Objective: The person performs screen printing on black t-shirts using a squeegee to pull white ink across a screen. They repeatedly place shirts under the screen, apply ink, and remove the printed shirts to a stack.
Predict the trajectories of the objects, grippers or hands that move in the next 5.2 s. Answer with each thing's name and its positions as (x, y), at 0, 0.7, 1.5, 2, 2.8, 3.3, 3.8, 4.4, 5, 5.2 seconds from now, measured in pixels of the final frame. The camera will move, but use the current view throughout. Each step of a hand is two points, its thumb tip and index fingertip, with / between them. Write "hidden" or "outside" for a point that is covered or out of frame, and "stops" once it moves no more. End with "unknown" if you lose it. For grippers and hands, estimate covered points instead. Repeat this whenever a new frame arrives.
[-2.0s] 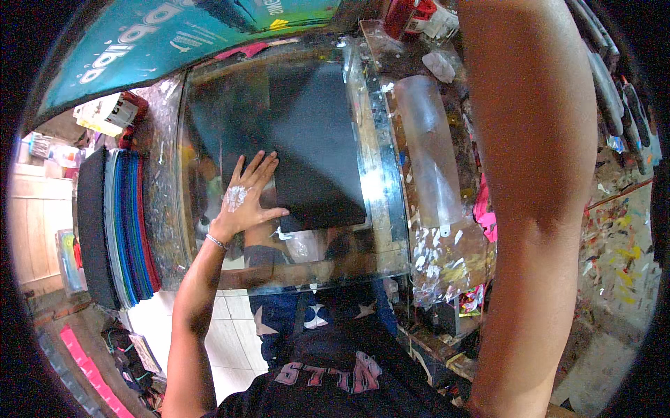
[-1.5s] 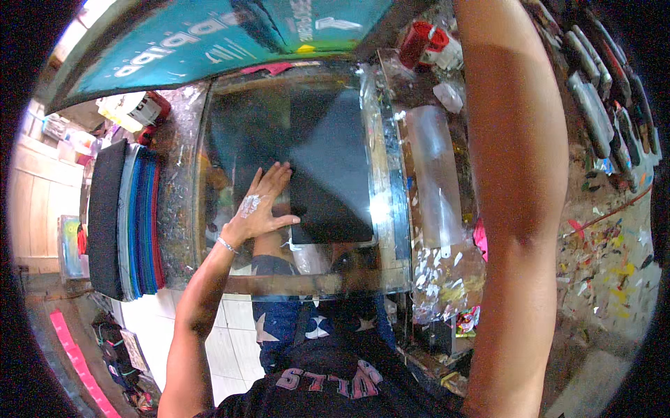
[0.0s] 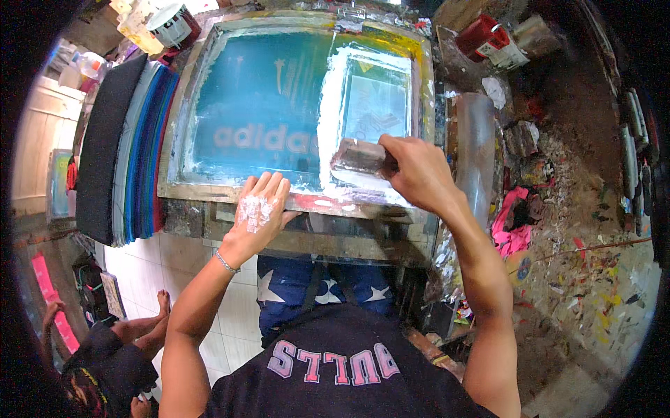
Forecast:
wooden squeegee: (364, 160) (368, 164) (361, 196) (373, 204) stops
plastic bag of white ink: (495, 91) (495, 91) (495, 91) (495, 91) (513, 83) (448, 92) (426, 77) (417, 72) (381, 65) (386, 65)
left hand: (292, 214)/(283, 194) (292, 215)/(280, 197) (300, 213)/(291, 174) (311, 227)/(318, 189) (283, 196)/(282, 177) (253, 237)/(249, 228) (205, 237)/(203, 235) (180, 229)/(183, 227) (185, 226)/(188, 223) (187, 224)/(189, 222)
right hand: (394, 167)/(387, 155) (396, 171)/(394, 161) (375, 209)/(376, 188) (438, 181)/(447, 155) (521, 79)/(522, 74) (458, 66)/(441, 61) (423, 76)/(416, 67) (416, 79)/(418, 80) (377, 64)/(393, 67) (383, 63)/(399, 67)

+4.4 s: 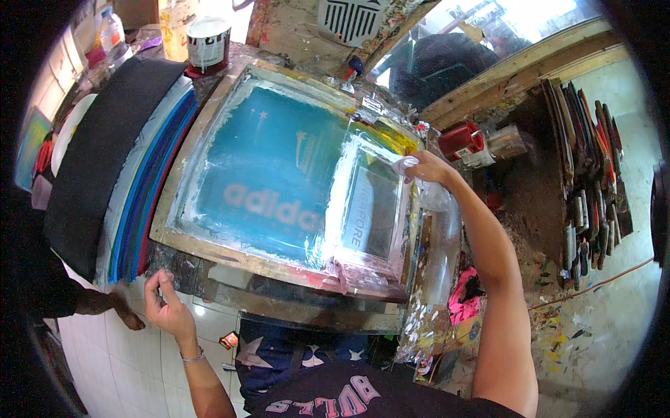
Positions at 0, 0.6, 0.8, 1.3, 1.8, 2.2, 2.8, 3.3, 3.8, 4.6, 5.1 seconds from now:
plastic bag of white ink: (408, 169) (379, 157) (382, 158) (376, 156) (409, 168) (393, 162) (403, 161) (384, 149) (383, 149) (425, 150) (465, 174)
left hand: (162, 276)/(164, 274) (164, 273)/(165, 269) (166, 271)/(167, 268) (167, 269)/(167, 265) (166, 267)/(167, 265) (167, 268)/(168, 265) (167, 268)/(167, 265) (166, 270)/(167, 267) (167, 271)/(168, 268) (164, 267)/(165, 265) (150, 262)/(146, 262)
right hand: (404, 174)/(404, 174) (376, 154)/(386, 158) (380, 154)/(390, 160) (380, 152)/(388, 155) (406, 165)/(414, 168) (391, 159)/(401, 164) (405, 162)/(408, 161) (386, 152)/(389, 148) (379, 147)/(380, 145) (422, 147)/(418, 141) (469, 168)/(472, 167)

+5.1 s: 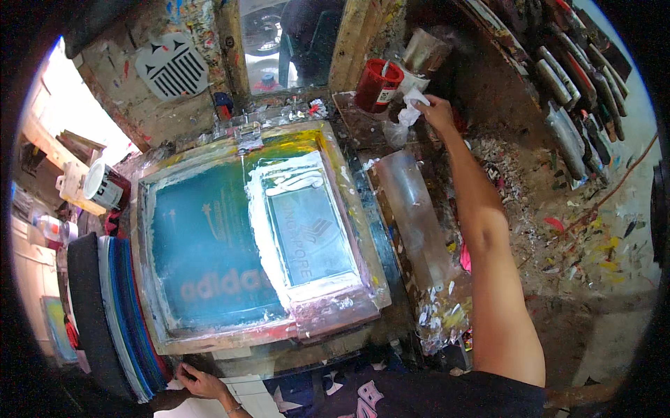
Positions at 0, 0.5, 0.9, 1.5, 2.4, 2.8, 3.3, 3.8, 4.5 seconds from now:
wooden squeegee: (335, 317) (335, 317) (335, 317) (311, 267) (316, 268) (290, 169) (312, 264) (283, 156) (284, 151)
plastic bag of white ink: (408, 113) (402, 135) (407, 133) stops
left hand: (179, 364)/(179, 365) (178, 365)/(176, 365) (212, 359)/(193, 349) (287, 331)/(272, 317) (287, 332)/(271, 322) stops
right hand: (408, 105)/(412, 100) (410, 134)/(415, 128) (392, 217)/(389, 194) (330, 269)/(326, 253) (334, 264)/(327, 261) (308, 167)/(302, 160) (330, 255)/(321, 250) (302, 153)/(295, 148) (303, 153)/(297, 147)

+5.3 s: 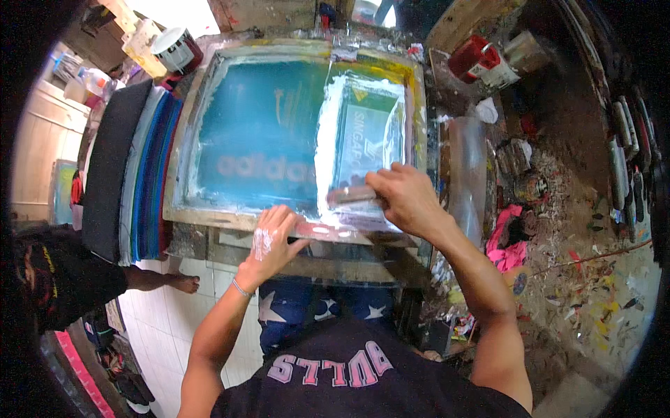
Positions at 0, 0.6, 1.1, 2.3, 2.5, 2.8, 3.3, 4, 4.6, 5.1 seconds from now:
wooden screen printing frame with teal mesh: (296, 138) (301, 136) (300, 133) (295, 135) (295, 134) (293, 136) (298, 136) (301, 137) (288, 114) (328, 2)
wooden squeegee: (358, 194) (359, 190) (372, 69) (364, 180) (362, 182) (363, 203) (367, 95) (356, 196) (377, 152) hidden
black fabric piece: hidden hidden hidden hidden hidden hidden hidden hidden (366, 225) (372, 151)
left hand: (305, 241)/(298, 222) (306, 237)/(299, 217) (302, 244)/(298, 222) (309, 232)/(301, 212) (308, 232)/(300, 212) (306, 233)/(299, 214) (303, 240)/(298, 220) (304, 234)/(298, 214) (310, 195)/(289, 165) (356, 222)/(356, 202)
right hand: (381, 196)/(377, 187) (381, 194)/(376, 185) (388, 72)/(382, 61) (389, 185)/(382, 174) (386, 184)/(380, 173) (392, 205)/(384, 195) (386, 100)/(380, 92) (374, 197)/(372, 190) (389, 177)/(412, 154) outside

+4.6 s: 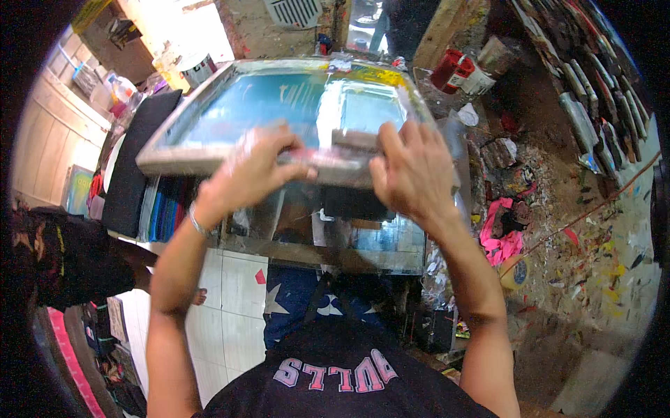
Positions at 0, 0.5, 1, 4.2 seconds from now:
wooden screen printing frame with teal mesh: (293, 113) (318, 33) (299, 27) hidden
black fabric piece: (356, 201) (363, 153) (355, 158) (155, 148)
black fabric piece: (131, 172) (131, 172) (131, 172) (355, 164)
left hand: (310, 176)/(294, 155) (353, 215)/(352, 197) (317, 230)/(323, 218) (321, 222)/(325, 178)
right hand: (372, 159)/(389, 139) outside/(432, 0) outside unknown

